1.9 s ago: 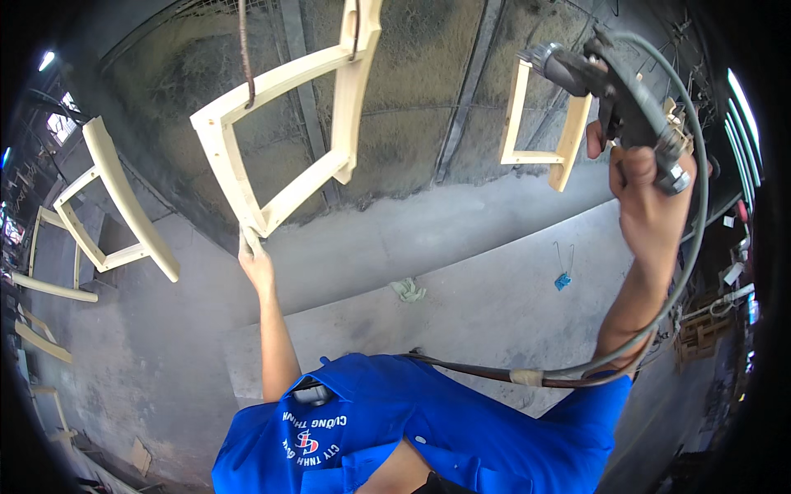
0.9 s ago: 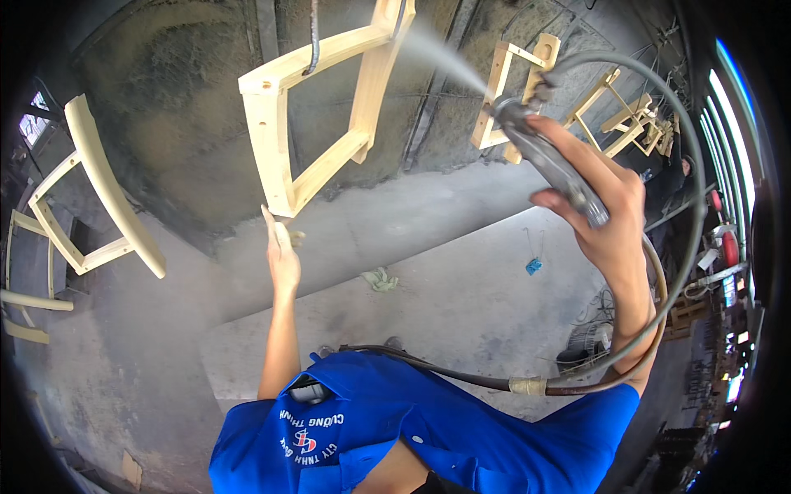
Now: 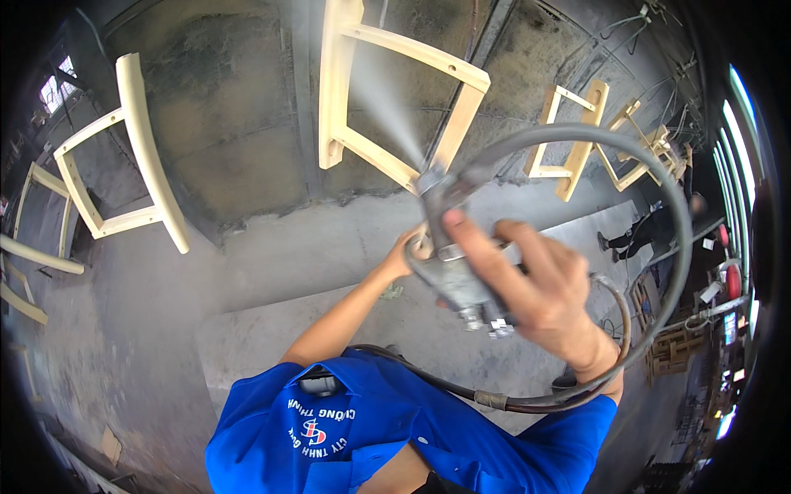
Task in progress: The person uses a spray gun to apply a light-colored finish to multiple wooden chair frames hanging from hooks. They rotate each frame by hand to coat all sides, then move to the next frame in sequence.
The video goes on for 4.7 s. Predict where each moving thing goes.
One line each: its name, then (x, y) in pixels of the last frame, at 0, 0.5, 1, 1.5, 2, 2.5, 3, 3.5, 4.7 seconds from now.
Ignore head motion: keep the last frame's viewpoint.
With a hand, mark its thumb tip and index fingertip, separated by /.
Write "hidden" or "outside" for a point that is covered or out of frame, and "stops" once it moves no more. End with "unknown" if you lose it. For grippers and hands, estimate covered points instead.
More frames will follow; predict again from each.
metal spray gun: (455, 253) (371, 302) (335, 317) (323, 381) (384, 449) (326, 456) (116, 258) hidden (151, 249)
taped spray gun hose: (491, 400) (431, 408) (384, 435) (323, 480) outside outside (162, 437) (73, 362) (149, 388)
wooden chair frame: (395, 99) (420, 106) stops
wooden chair frame: (117, 167) (117, 167) (128, 169) (142, 209) (128, 297) (110, 268) (115, 190) (145, 147) (101, 159)
left hand: (432, 231)/(430, 220) (236, 309)/(239, 310) (88, 221)/(95, 214) (146, 277)/(148, 270) (136, 325)/(139, 320) (128, 310)/(126, 307) (128, 263)/(123, 260) (146, 237)/(141, 226) (40, 172)/(47, 150)
right hand: (463, 287)/(464, 221) (363, 330)/(359, 286) (325, 336)/(340, 311) (356, 429)/(321, 368) (398, 475)/(371, 443) (319, 477)/(340, 450) (115, 343)/(139, 210) unknown

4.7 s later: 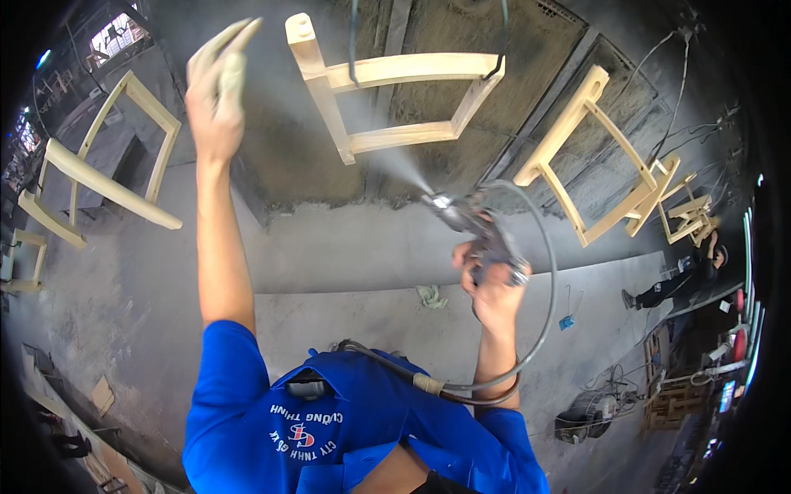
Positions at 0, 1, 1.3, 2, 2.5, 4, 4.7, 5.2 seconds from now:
metal spray gun: (476, 232) (618, 119) (463, 248) (473, 327) (443, 304) (488, 366) (438, 382) (425, 388)
taped spray gun hose: (428, 384) (521, 415) (459, 411) (447, 414) (419, 401) (441, 436) (376, 437) (369, 444)
wooden chair frame: (395, 99) (360, 107) (359, 103) (428, 106) (306, 72) (402, 148) (408, 126) (408, 126)
left hand: (237, 56)/(254, 32) (252, 35)/(279, 15) (251, 35)/(286, 12) (459, 8)/(470, 1) outside (272, 107)/(291, 59) (314, 254)/(313, 267) (347, 253)/(336, 269)
right hand: (495, 267)/(469, 225) (595, 132)/(599, 117) (463, 271)/(473, 228) (486, 331)/(462, 335) (454, 307)/(436, 311) (495, 387)/(478, 363) (438, 389)/(425, 386) (421, 392)/(422, 379)

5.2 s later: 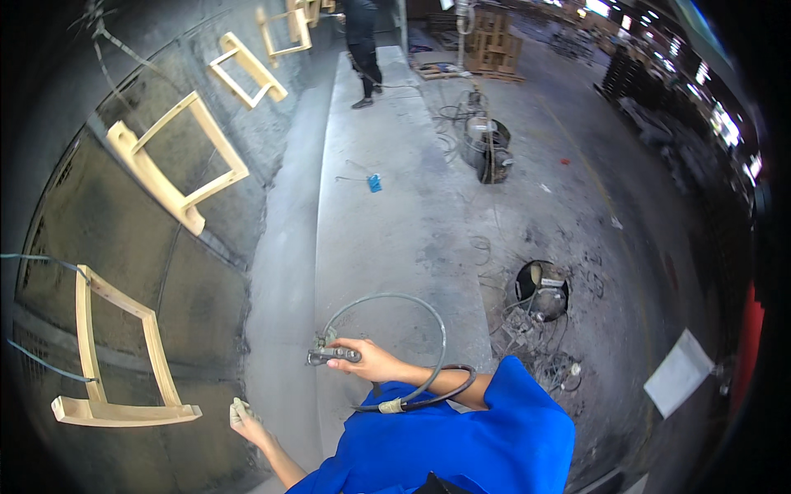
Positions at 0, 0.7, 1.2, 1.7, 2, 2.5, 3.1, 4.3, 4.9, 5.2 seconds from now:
metal spray gun: (331, 354) (389, 431) (405, 418) (452, 317) (442, 303) (450, 294) (447, 294) (484, 275) (439, 264) (327, 234)
taped spray gun hose: (392, 406) (437, 458) (456, 444) (489, 344) (502, 316) (503, 310) (499, 311) (528, 297) (531, 276) (475, 319)
left hand: (234, 398)/(245, 409) (314, 423)/(320, 420) (336, 412)/(339, 409) (393, 339)/(388, 331) (410, 321)/(405, 312) (424, 315)/(418, 303) (417, 319)/(415, 311) (431, 296)/(428, 311) (497, 354)/(490, 354) (461, 415)/(454, 411)
right hand: (326, 362)/(328, 354) (381, 444)/(403, 440) (401, 428)/(422, 427) (452, 321)/(463, 334) (465, 292)/(475, 307) (471, 284)/(478, 300) (468, 285)/(475, 301) (482, 280)/(486, 291) (446, 271)/(438, 274) (326, 236)/(304, 235)

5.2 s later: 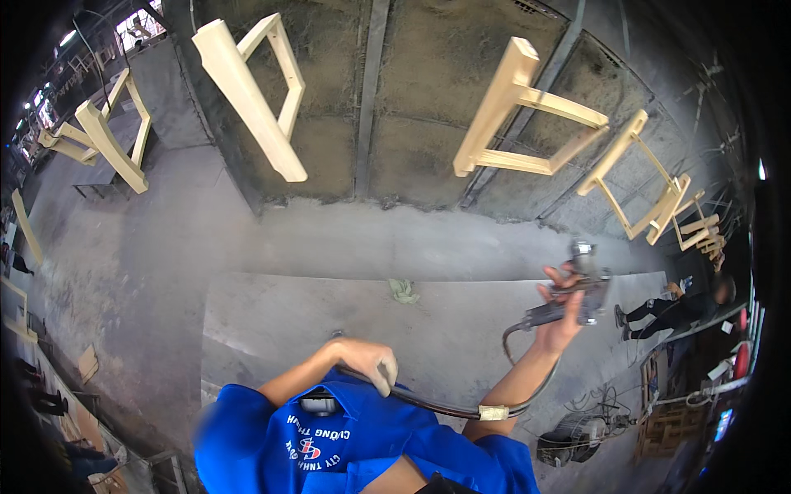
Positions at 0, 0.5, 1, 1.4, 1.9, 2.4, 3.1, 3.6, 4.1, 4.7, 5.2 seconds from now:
metal spray gun: (576, 291) (565, 250) (538, 273) (512, 315) (531, 324) (529, 329) (498, 200) (440, 231) (501, 218) (499, 257) (509, 219)
taped spray gun hose: (493, 412) (503, 350) (518, 341) (499, 399) (505, 409) (531, 398) (448, 359) (424, 340) (447, 318) (455, 339) (435, 310)
wooden chair frame: (256, 96) (269, 82) (298, 119) (306, 137) (382, 147) (374, 138) (325, 110) (331, 87) (372, 95) (383, 94) (326, 60)
left hand: (384, 397)/(386, 390) (303, 120)/(265, 119) (289, 177)/(259, 166) (280, 210)/(259, 202) (335, 220)/(314, 207) (349, 216)/(318, 199) (306, 190)/(281, 167) (193, 90)/(203, 82) (279, 25)/(296, 16) (303, 27)/(331, 14) (274, 20)/(288, 7)
right hand: (577, 291)/(573, 272) (569, 260)/(550, 253) (544, 274)/(526, 270) (536, 344)/(501, 299) (556, 347)/(522, 308) (554, 340)/(522, 328) (535, 215)/(494, 199) (450, 225)/(437, 236) (498, 229)/(505, 210) (513, 269)/(493, 258) (542, 254)/(513, 210)

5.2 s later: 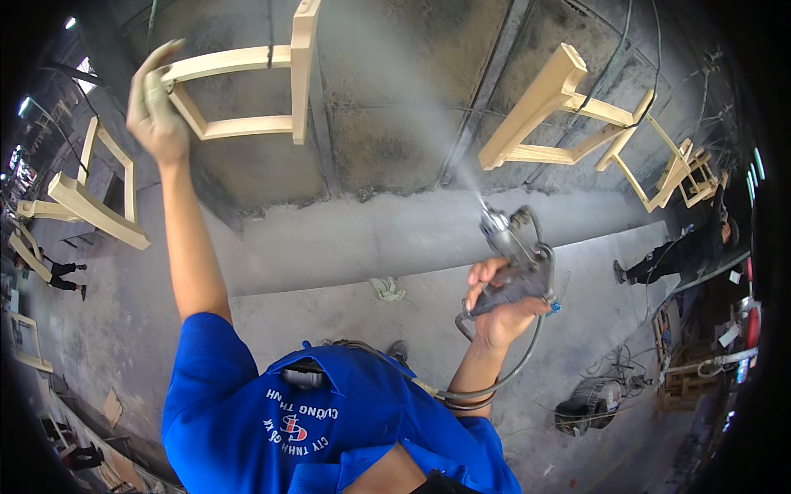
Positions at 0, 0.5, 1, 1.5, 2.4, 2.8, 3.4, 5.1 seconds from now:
metal spray gun: (509, 262) (465, 252) (604, 116) (401, 192) (337, 302) (307, 314) (217, 262) (349, 379)
taped spray gun hose: (426, 387) (442, 398) (441, 489) (406, 449) (303, 482) (341, 445) (214, 197) (372, 488)
wooden chair frame: (245, 89) (237, 128) (309, 131) (292, 129) (350, 111) (358, 116) stops
wooden chair frame: (101, 185) (101, 185) (101, 185) (101, 185) (101, 185) (101, 185) (107, 174) (139, 205)
left hand: (155, 74)/(170, 47) (212, 219)/(186, 212) (247, 218)/(233, 207) (219, 220)/(224, 209) (333, 222)/(358, 210) (257, 261)/(265, 255) (128, 218)/(131, 208) (123, 255)/(135, 254)
right hand: (551, 309)/(514, 245) (446, 307)/(465, 236) unknown

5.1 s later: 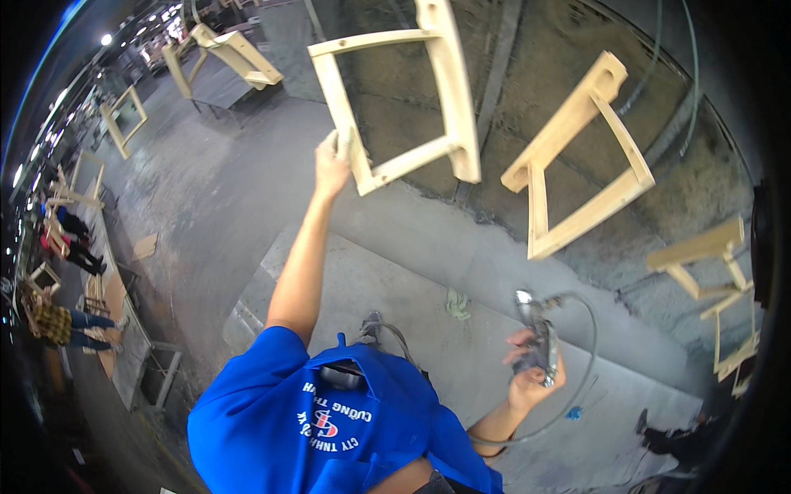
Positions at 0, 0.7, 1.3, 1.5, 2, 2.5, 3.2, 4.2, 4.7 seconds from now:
metal spray gun: (535, 336) (526, 331) (519, 186) (487, 7) (360, 17) (498, 134) (442, 227) (505, 178) (468, 270)
taped spray gun hose: (482, 440) (456, 422) (415, 356) (383, 304) (301, 208) (353, 320) (383, 338) (364, 325) (349, 333)
wooden chair frame: (395, 105) (381, 138) (364, 109) (367, 95) (370, 81) (414, 80) (405, 94) (358, 72) (408, 81)
left hand: (349, 130)/(354, 139) (338, 160)/(336, 171) (335, 152)/(336, 151) (338, 149)/(336, 146) (342, 137)/(341, 131) (419, 154)/(406, 142) (315, 33)/(332, 19) (299, 38)/(327, 21) (356, 23)/(397, 11)
right hand: (536, 376)/(542, 321) (515, 346)/(521, 321) (492, 239)/(535, 164) (481, 9)/(508, 16) (340, 1)/(388, 30) (478, 142)/(521, 122) (433, 231)/(451, 217) (497, 174)/(499, 184) (462, 291)/(470, 272)

